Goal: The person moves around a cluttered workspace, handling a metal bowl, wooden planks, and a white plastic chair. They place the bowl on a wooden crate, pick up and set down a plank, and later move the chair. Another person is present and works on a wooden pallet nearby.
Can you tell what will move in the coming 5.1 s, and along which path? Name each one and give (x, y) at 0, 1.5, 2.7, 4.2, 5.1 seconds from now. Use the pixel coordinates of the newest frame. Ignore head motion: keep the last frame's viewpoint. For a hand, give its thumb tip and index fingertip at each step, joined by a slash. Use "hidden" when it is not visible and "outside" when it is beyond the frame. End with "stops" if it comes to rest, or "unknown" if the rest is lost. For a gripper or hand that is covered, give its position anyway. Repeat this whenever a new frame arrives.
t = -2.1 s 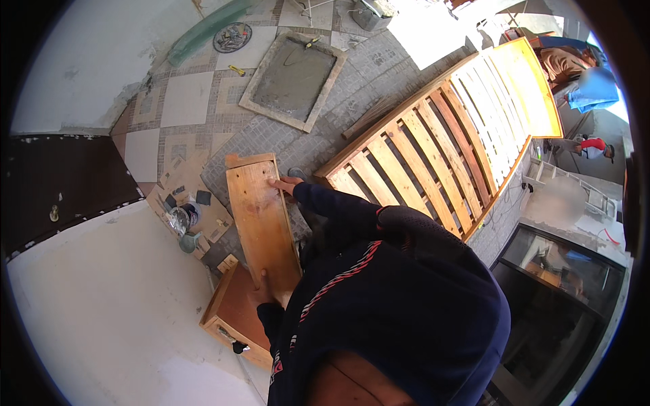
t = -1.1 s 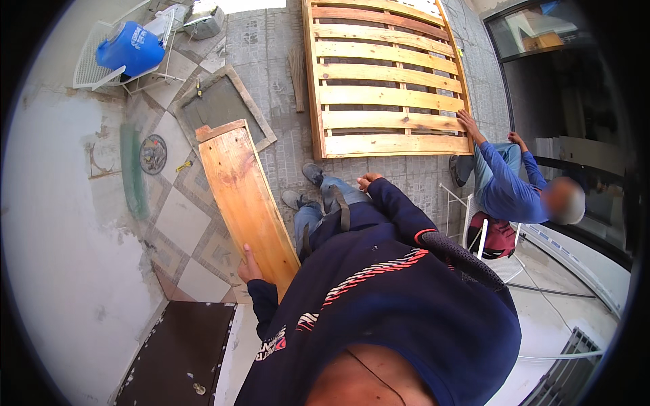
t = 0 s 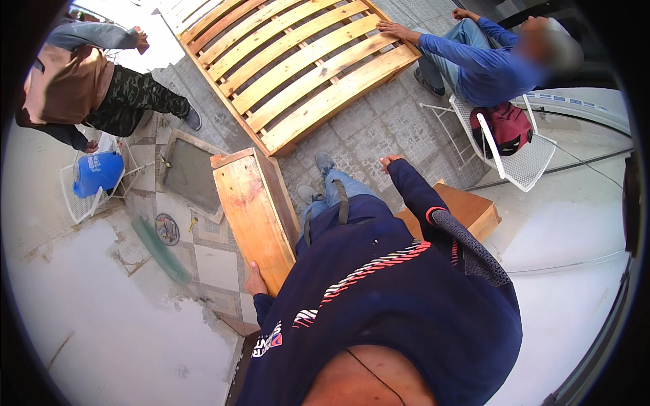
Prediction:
wooden drawer with knotty varnished front: (255, 218) (221, 219) (120, 113) (144, 35) (150, 28)
left hand: (253, 261)/(260, 272) (223, 259)/(235, 265) (105, 131)/(114, 149) (129, 30)/(139, 30) (135, 22)/(145, 24)
right hand: (379, 161)/(382, 166) (279, 131)/(286, 130) (304, 84)/(306, 93) (209, 107)/(208, 116) (193, 108)/(193, 119)

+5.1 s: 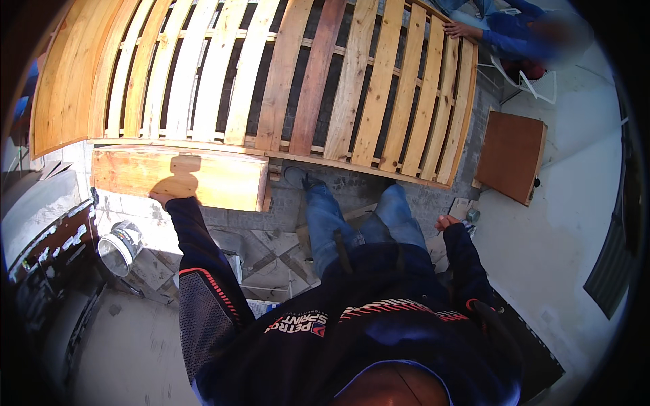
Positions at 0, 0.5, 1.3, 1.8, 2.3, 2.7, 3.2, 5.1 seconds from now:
wooden drawer with knotty varnished front: (181, 177) (180, 192) (286, 187) stops
left hand: (150, 194)/(163, 180) (156, 206)/(168, 197) (226, 218)/(223, 223) (286, 219)/(275, 212) (288, 124)/(282, 128) (324, 166)/(316, 168) (368, 209)/(358, 205) (480, 113)/(472, 112)
right hand: (440, 216)/(438, 222) (431, 213)/(428, 218) (435, 206)/(432, 211) (446, 212)/(442, 215) (374, 274)/(368, 282) (386, 272)/(379, 281) (446, 243)/(444, 244) (516, 202)/(513, 203)

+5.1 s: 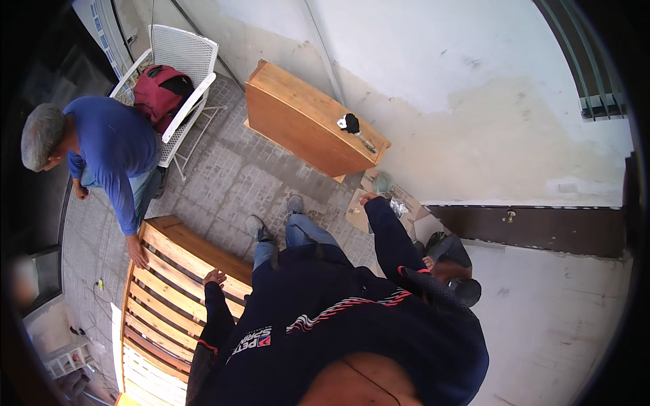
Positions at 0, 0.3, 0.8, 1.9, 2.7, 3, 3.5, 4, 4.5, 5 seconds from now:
wooden drawer with brown base: (310, 120) (310, 120) (310, 120) (310, 120) (310, 120) (309, 121) (305, 126) (296, 132) (336, 156) (367, 200)
brush with black and white wrapped head: (353, 128) (353, 123) (353, 124) (332, 129) (313, 202) (301, 245) (269, 271) (282, 260) (268, 295) (269, 330)
left hand: (215, 268)/(216, 270) (229, 292)/(231, 300) (228, 273)/(228, 277) (201, 218)/(197, 223) (231, 118)/(229, 121) (282, 112)/(282, 109) (330, 113)/(320, 100) (317, 131)/(303, 120) (351, 150)/(339, 130) (383, 210)/(374, 182)
right hand: (358, 200)/(360, 199) (363, 157)/(369, 151) (357, 140)/(363, 134) (334, 163)/(341, 157) (288, 220)/(300, 222) (273, 255)/(285, 259) (246, 267)/(254, 276) (253, 257)/(262, 267) (243, 282)/(246, 293) (248, 319)/(250, 327)

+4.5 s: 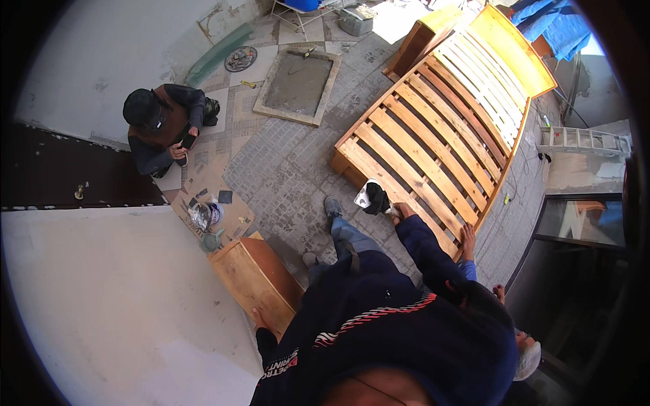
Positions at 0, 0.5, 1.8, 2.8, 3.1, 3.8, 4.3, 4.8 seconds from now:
wooden drawer with brown base: (259, 284) (237, 238) (301, 44) outside outside (409, 6) (416, 12) (415, 15)
brush with black and white wrapped head: (376, 200) (382, 150) (425, 86) (434, 56) (424, 56) (413, 58) (396, 53) (410, 48)
left hand: (254, 308)/(260, 320) (234, 261)/(237, 282) (294, 21)/(280, 39) outside outside outside outside/(426, 6) (426, 1)/(424, 9)
right hand: (394, 220)/(395, 206) (399, 167)/(399, 157) (423, 99)/(429, 97) (426, 53)/(433, 59) (416, 53)/(424, 58) (403, 51)/(411, 57) (386, 42)/(392, 50) (399, 40)/(406, 46)

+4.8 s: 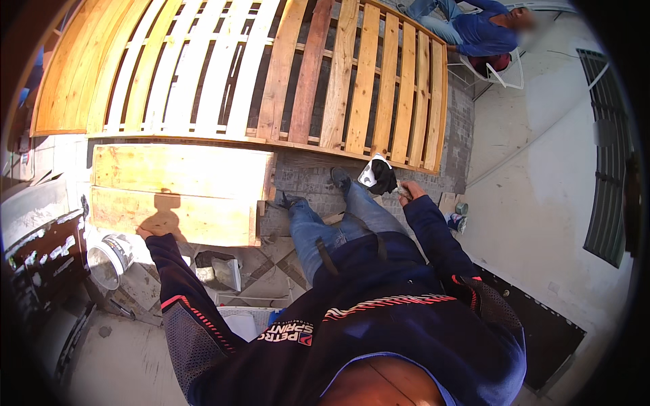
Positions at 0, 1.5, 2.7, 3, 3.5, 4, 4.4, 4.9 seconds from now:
wooden drawer with brown base: (175, 216) (192, 218) stops
brush with black and white wrapped head: (382, 178) (411, 185) (429, 209) (452, 198) (500, 190) (505, 156) (515, 127) (518, 108)
left hand: (133, 227)/(147, 214) (242, 226)/(240, 233) (353, 184)/(339, 184) (392, 174)/(375, 177) (469, 159)/(466, 159) (450, 149)/(443, 151) (488, 110)/(485, 111) (508, 86)/(501, 82)
right hand: (402, 198)/(403, 185) (421, 208)/(423, 196) (423, 232)/(428, 227) (449, 217)/(452, 212) (497, 207)/(500, 203) (507, 169)/(506, 166) (519, 140)/(519, 137) (522, 118)/(521, 115)

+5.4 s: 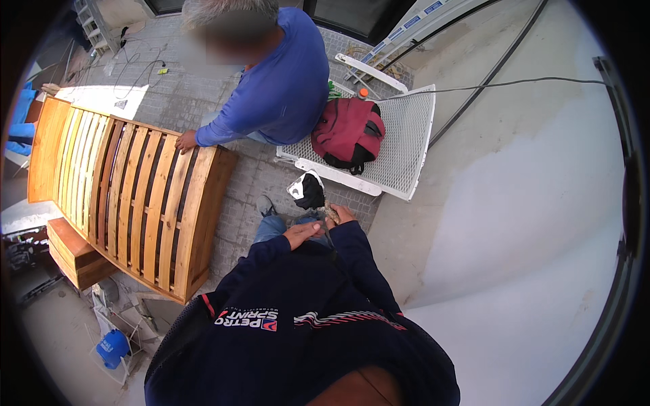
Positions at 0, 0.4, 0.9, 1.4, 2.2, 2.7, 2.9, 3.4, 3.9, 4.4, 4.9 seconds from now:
brush with black and white wrapped head: (311, 194) (241, 205) (228, 220) (235, 252) (238, 285) (244, 281) (240, 277) (255, 296) (239, 296) (225, 300) (233, 296)
left hand: (316, 226)/(321, 227) (262, 207)/(267, 212) (244, 221)/(250, 221) (251, 250)/(255, 249) (251, 278)/(255, 276) (252, 276)/(257, 274) (250, 272)/(255, 269) (266, 288)/(268, 283) (252, 290)/(255, 286) (237, 292)/(239, 288) (243, 289)/(246, 285)
right hand: (330, 220)/(333, 207) (269, 215)/(264, 202) (286, 191)/(287, 178) (354, 130)/(372, 125) (381, 129)/(386, 132) (395, 131)/(393, 139) (404, 136)/(401, 142) (385, 121)/(384, 126) (391, 131)/(389, 132) (372, 132)/(370, 133) (379, 122)/(377, 125)

